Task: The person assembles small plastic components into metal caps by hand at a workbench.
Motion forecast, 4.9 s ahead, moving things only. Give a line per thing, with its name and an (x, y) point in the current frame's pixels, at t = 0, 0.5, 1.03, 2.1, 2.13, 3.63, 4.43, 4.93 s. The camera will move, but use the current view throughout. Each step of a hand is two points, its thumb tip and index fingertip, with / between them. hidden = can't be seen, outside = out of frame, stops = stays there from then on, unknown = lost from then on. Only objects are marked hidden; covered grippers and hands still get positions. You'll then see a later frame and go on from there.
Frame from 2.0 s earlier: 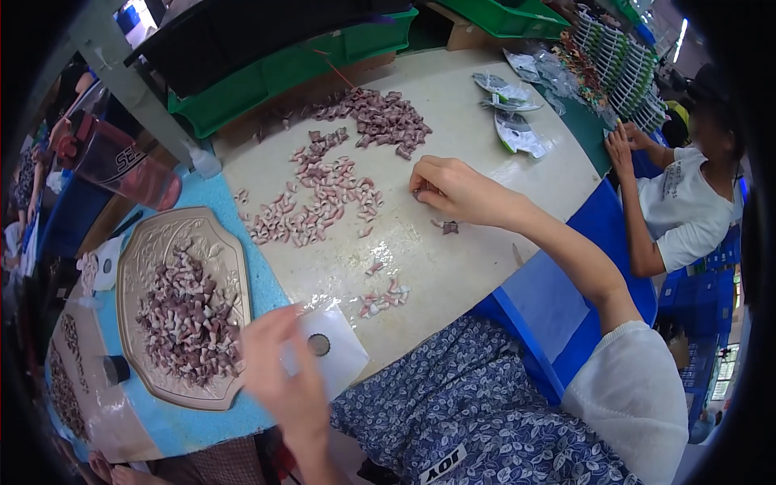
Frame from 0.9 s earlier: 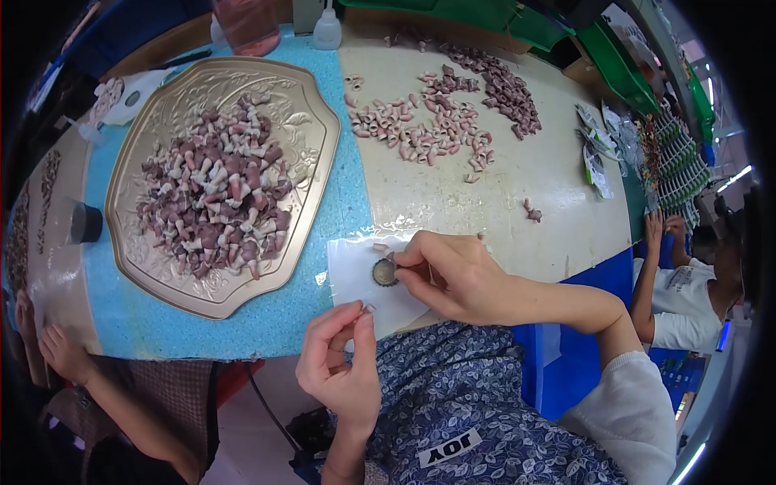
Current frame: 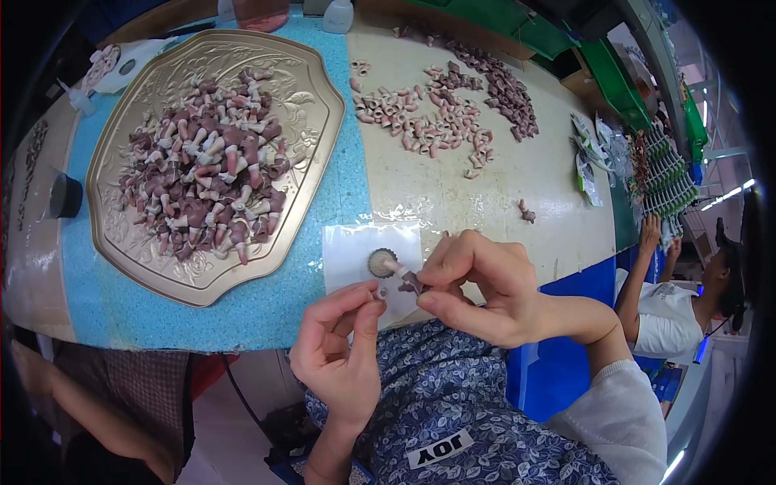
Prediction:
purple plastic toy torso with one limb: (409, 281) (405, 300) (426, 316) hidden hidden hidden hidden hidden
small pink-white plastic limb: (381, 291) (392, 308) hidden hidden hidden hidden hidden hidden
purple plastic toy torso with one limb: (526, 213) (526, 213) (526, 213) (523, 208) (522, 208) (386, 248) (406, 268) (414, 302)
small pink-white plastic limb: hidden hidden hidden hidden hidden (347, 330) (370, 293) (395, 308)
left hand: (375, 306)/(360, 291) (392, 313)/(376, 305) (420, 325)/(416, 328) (171, 151)/(166, 135) (172, 151)/(166, 133) (358, 334)/(338, 319) (364, 303)/(353, 283) (389, 314)/(377, 300)
right hand: (421, 298)/(428, 278) (422, 323)/(437, 306) (423, 331)/(445, 323) (519, 219)/(521, 209) (517, 216)/(520, 206) (402, 273)/(410, 258) (423, 290)/(438, 276) (431, 330)/(452, 311)

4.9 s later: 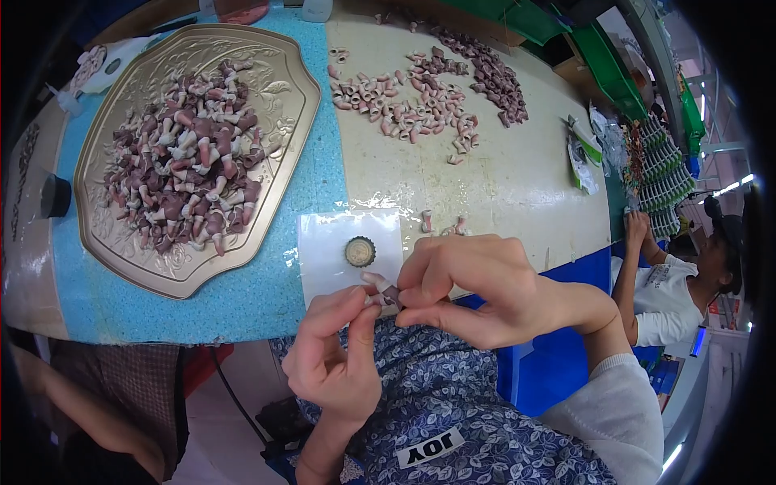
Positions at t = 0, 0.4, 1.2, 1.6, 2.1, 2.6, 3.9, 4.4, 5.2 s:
purple plastic toy torso with one limb: (389, 293) (404, 284) (383, 325) (158, 153) hidden hidden hidden hidden hidden
small pink-white plastic limb: (373, 299) (382, 289) (363, 338) hidden hidden hidden hidden hidden hidden
purple plastic toy torso: hidden hidden hidden hidden hidden (489, 107) (487, 170) (382, 247) (376, 251)
small pink-white plastic limb: hidden hidden hidden hidden hidden hidden (427, 232) (303, 287) (327, 287)
left hand: (368, 305)/(354, 291) (378, 298)/(363, 286) (372, 316)/(372, 301) (156, 175)/(142, 161) (125, 164)/(121, 130) (393, 161)/(402, 140) (413, 248)/(405, 221) (305, 296)/(288, 272) (324, 298)/(310, 279)
right hand: (409, 323)/(430, 302) (416, 293)/(438, 273) (390, 327)/(397, 282) (491, 167)/(500, 159) (487, 96)/(486, 85) (490, 119)/(487, 108) (489, 176)/(484, 164) (398, 257)/(402, 245) (393, 267)/(400, 256)

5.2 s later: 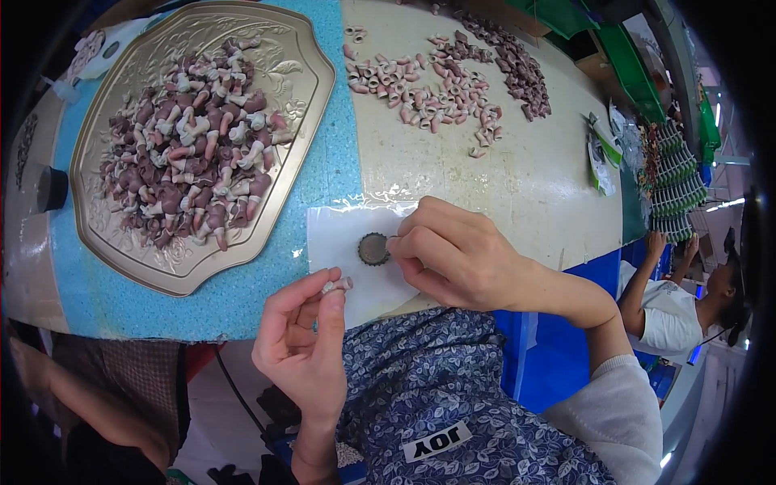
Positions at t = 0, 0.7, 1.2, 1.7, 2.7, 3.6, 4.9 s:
purple plastic toy torso: (390, 246) (396, 254) (402, 263) (399, 266) (417, 238) (398, 269) (404, 300)
small pink-white plastic limb: (337, 285) (341, 232) (387, 174) stops
handful of pink-white plastic limbs: (371, 76) (371, 76) (385, 76) hidden hidden (320, 307) hidden
small pink-white plastic limb: hidden hidden hidden hidden hidden (356, 280) (381, 305)
left hand: (333, 295)/(319, 275) (332, 243)/(327, 229) (368, 98)/(369, 56) (390, 84)/(388, 58) (314, 79)/(340, 75) (347, 288)/(347, 268) (383, 304)/(387, 320)
right hand: (407, 264)/(415, 254) (413, 261)/(418, 250) (413, 273)/(421, 263) (410, 275)/(416, 265) (425, 245)/(431, 236) (413, 276)/(420, 255) (422, 298)/(445, 289)

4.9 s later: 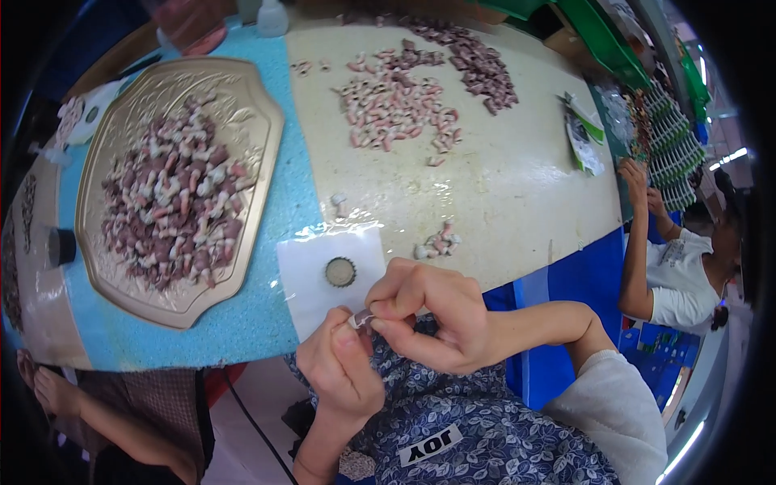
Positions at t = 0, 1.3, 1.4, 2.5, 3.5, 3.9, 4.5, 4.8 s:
purple plastic toy torso: (365, 319) hidden hidden (430, 197) stops
small pink-white plastic limb: (354, 323) hidden hidden (414, 202) stops
small pink-white plastic limb: hidden hidden hidden (384, 327) (369, 330) (332, 344) (318, 334) (317, 329)
left hand: (348, 323)/(362, 336) (305, 335)/(343, 357) (297, 335)/(336, 361) (380, 326)/(392, 300) (352, 332)/(359, 321) (307, 341)/(323, 324) (297, 339)/(302, 317) (311, 337)/(314, 319)
right hand: (386, 315)/(403, 305) (371, 202)/(371, 192) (375, 203)/(376, 193) (509, 104)/(509, 97) (440, 65)/(452, 62) (452, 73)/(456, 60) (468, 140)/(472, 133) (380, 284)/(385, 273)

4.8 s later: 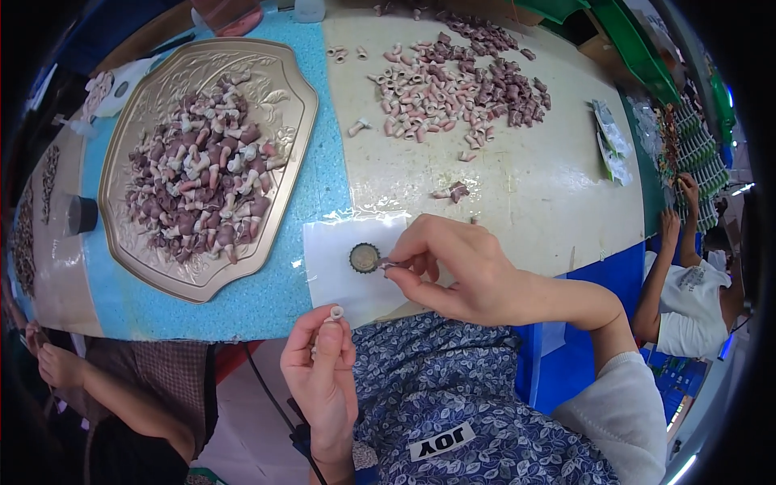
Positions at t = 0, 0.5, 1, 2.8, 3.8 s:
small pink-white plastic limb: (335, 314) (353, 314) (359, 296) (459, 283) (497, 189)
purple plastic toy torso: (387, 264) (382, 258) (389, 269) (481, 275) hidden
left hand: (328, 321)/(332, 304) (349, 320)/(345, 309) (354, 304)/(349, 294) (455, 282)/(450, 282) (420, 330)/(440, 311)
right hand: (401, 274)/(407, 264) (401, 274)/(402, 262) (407, 277)/(409, 263) (492, 278)/(506, 272) (506, 206)/(509, 192)

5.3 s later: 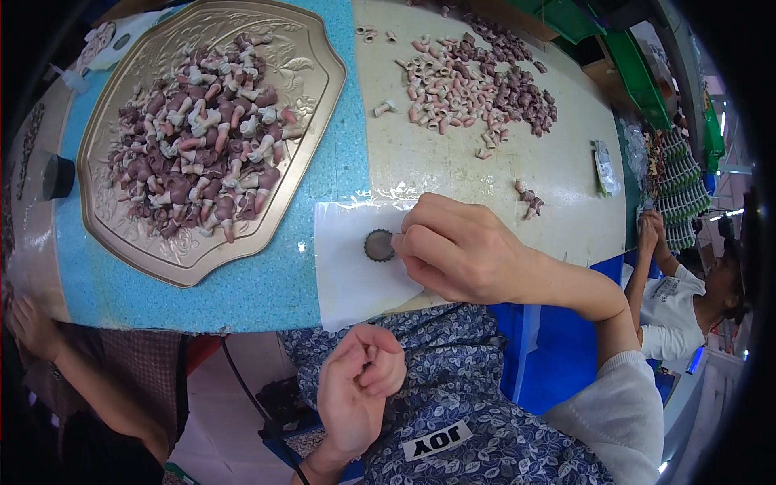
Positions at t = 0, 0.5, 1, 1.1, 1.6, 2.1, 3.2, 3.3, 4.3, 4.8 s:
handful of pink-white plastic limbs: hidden hidden (334, 317) (336, 320) (347, 328) hidden hidden hidden hidden hidden
purple plastic toy torso: (396, 242) (404, 248) (413, 272) (407, 281) (407, 290) (444, 306) hidden hidden hidden hidden
small pink-white plastic limb: hidden hidden (372, 291) (375, 293) (384, 300) (422, 314) hidden hidden hidden hidden
purple plastic toy torso: hidden hidden hidden hidden hidden hidden (429, 236) (402, 245) (414, 280) (421, 292)
small pink-white plastic limb: hidden hidden hidden hidden hidden hidden (355, 326) (351, 330) (373, 286) (393, 300)
left hand: (359, 339)/(384, 329) (319, 318)/(341, 299) (362, 297)/(361, 276) (363, 299)/(363, 280) (375, 305)/(381, 288) (416, 303)/(421, 328) (349, 322)/(363, 297) (348, 329)/(360, 303) (368, 294)/(371, 275) (387, 299)/(388, 292)
right hand: (411, 252)/(418, 249) (420, 257)/(426, 241) (431, 276)/(437, 261) (425, 289)/(441, 273) (424, 304)/(445, 290) (454, 314)/(472, 309) (448, 249)/(454, 231) (417, 258)/(420, 240) (431, 286)/(447, 272) (435, 299)/(463, 292)

